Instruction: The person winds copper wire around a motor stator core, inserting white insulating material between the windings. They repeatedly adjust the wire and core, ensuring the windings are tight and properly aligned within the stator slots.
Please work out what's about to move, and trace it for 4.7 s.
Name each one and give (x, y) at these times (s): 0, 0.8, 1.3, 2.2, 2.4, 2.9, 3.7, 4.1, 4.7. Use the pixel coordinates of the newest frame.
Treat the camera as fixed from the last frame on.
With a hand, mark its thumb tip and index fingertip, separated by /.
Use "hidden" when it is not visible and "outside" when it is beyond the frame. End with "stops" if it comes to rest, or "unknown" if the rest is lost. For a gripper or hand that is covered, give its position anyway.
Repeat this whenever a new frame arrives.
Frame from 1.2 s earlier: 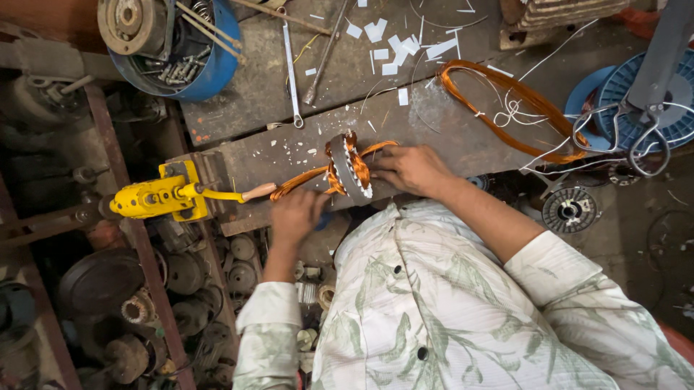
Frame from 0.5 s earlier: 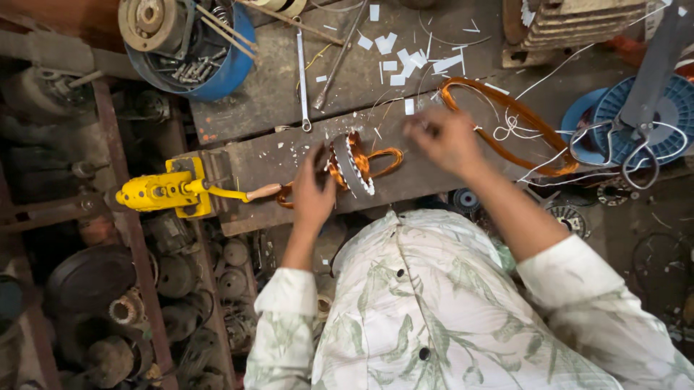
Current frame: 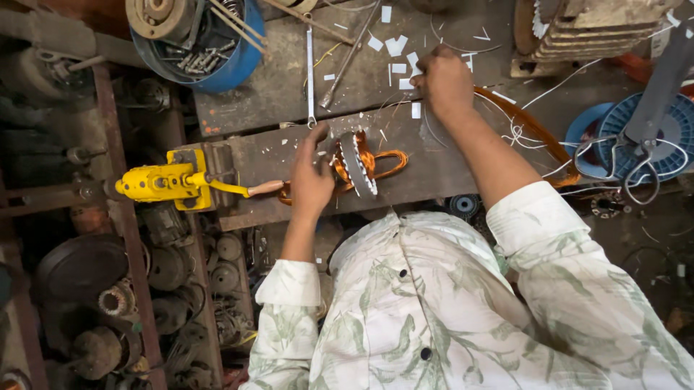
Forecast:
stator core with copper windings: (356, 165) (355, 158) (355, 158) (355, 158) (349, 163) (350, 166) (354, 163) (345, 151) (345, 151)
narrow copper wire coil: (340, 184) (340, 184) (340, 184) (340, 184) (334, 179) (336, 180) (339, 178) (334, 175) (321, 170)
white insulating paper piece: hidden (421, 85) (400, 175) (400, 153) hidden hidden hidden hidden hidden
left hand: (324, 161)/(321, 126) (321, 153)/(308, 137) (396, 188)/(392, 164) (332, 180)/(329, 173) (332, 176)/(325, 167) (342, 174)/(337, 159) (345, 175)/(336, 158) (341, 177)/(336, 173) (323, 179)/(313, 167)
right hand: (412, 82)/(420, 67) (407, 98)/(417, 85) (409, 174)/(409, 164) (408, 156)/(409, 148) (381, 164)/(377, 154) (374, 167)/(371, 155) (426, 118)/(428, 110) (400, 53)/(401, 36) (416, 107)/(424, 97)

